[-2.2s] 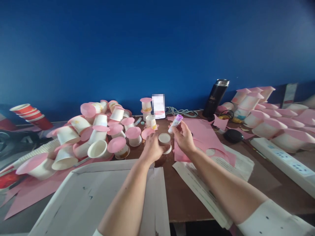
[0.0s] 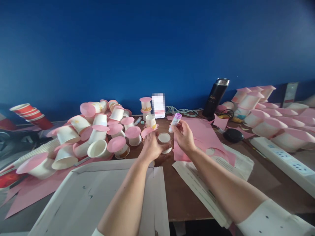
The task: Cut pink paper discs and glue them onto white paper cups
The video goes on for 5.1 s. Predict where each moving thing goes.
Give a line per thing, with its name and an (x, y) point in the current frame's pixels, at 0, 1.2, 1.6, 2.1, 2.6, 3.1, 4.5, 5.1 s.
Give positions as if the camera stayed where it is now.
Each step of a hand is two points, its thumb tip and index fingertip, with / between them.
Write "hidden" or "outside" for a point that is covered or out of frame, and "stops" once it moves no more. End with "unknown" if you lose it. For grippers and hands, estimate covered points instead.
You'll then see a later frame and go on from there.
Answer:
white and purple glue stick: (175, 122) (174, 124) (172, 123) (176, 123) (177, 125) (176, 125) (166, 127) (165, 128)
right hand: (172, 126)/(174, 121) (170, 127)/(173, 124) (169, 128)/(171, 122) (173, 125)/(176, 123) (177, 122)/(177, 126) (176, 122)/(176, 125) (165, 134)/(164, 127) (164, 134)/(164, 128)

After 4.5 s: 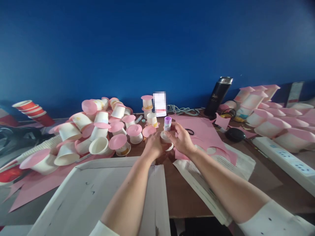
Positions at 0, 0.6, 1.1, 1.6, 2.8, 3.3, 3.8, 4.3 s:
white and purple glue stick: (167, 125) (167, 127) (169, 125) (182, 120) (179, 121) (180, 121) (178, 122) (177, 123)
white paper cup: (166, 140) (166, 141) (167, 140) (156, 137) (163, 138) stops
left hand: (169, 144)/(164, 137) (170, 145)/(165, 136) (169, 144)/(164, 137) (168, 138)/(159, 124) (156, 127)/(156, 128) (144, 133)/(145, 135) (146, 141)/(145, 140) (147, 141)/(145, 141)
right hand: (166, 132)/(166, 125) (166, 133)/(165, 126) (167, 129)/(169, 125) (180, 120)/(180, 122) (176, 122)/(178, 122) (177, 122)/(179, 121) (175, 123)/(177, 122) (174, 124)/(176, 123)

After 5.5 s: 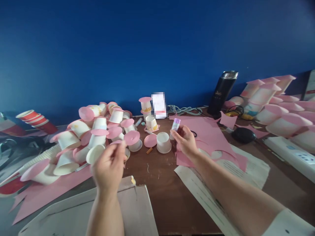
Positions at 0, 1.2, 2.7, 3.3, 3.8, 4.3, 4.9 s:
white and purple glue stick: (175, 127) (196, 120) (199, 118) (196, 119) (193, 119) (185, 120) (186, 118)
white paper cup: (163, 142) (163, 142) (171, 136) (168, 141) stops
purple glue stick cap: hidden hidden hidden (161, 145) (154, 140) (153, 130) (158, 131)
thin pen-like tool: (149, 151) hidden hidden (154, 134) stops
left hand: (120, 145)/(123, 152) (155, 135)/(154, 141) (172, 139)/(165, 129) (165, 149)/(159, 141) (152, 142)/(151, 141) (157, 133)/(153, 133) (162, 134)/(158, 131)
right hand: (171, 130)/(174, 128) (198, 119)/(198, 120) (199, 117)/(199, 117) (196, 118)/(195, 118) (193, 118)/(193, 119) (186, 120)/(185, 120) (187, 118)/(187, 119)

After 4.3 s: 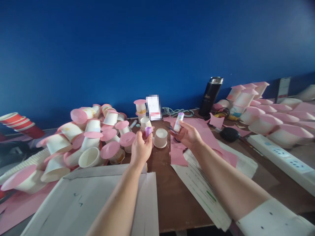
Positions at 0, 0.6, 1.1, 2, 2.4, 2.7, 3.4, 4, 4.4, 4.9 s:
white and purple glue stick: (179, 121) (179, 120) (172, 121) (169, 124) (169, 124) (168, 124) (188, 121) (176, 119) stops
white paper cup: (160, 138) (160, 138) (160, 138) (160, 138) (160, 138) (160, 138) (160, 138) (160, 138) (162, 139) (183, 136)
purple glue stick cap: (148, 131) (153, 132) (159, 134) (159, 136) (158, 134) (158, 134) (177, 123) (167, 119) stops
left hand: (152, 134)/(148, 134) (157, 134)/(153, 132) (159, 139)/(157, 132) (159, 139)/(158, 133) (159, 138)/(157, 133) (159, 138)/(156, 133) (148, 143)/(150, 143) (148, 148)/(151, 148) stops
right hand: (180, 121)/(179, 121) (180, 120)/(180, 120) (170, 125)/(170, 121) (166, 129)/(167, 122) (165, 128)/(167, 123) (164, 129)/(166, 124) (184, 116)/(187, 122) (170, 126)/(177, 119) (160, 141)/(166, 122) (190, 125)/(168, 123)

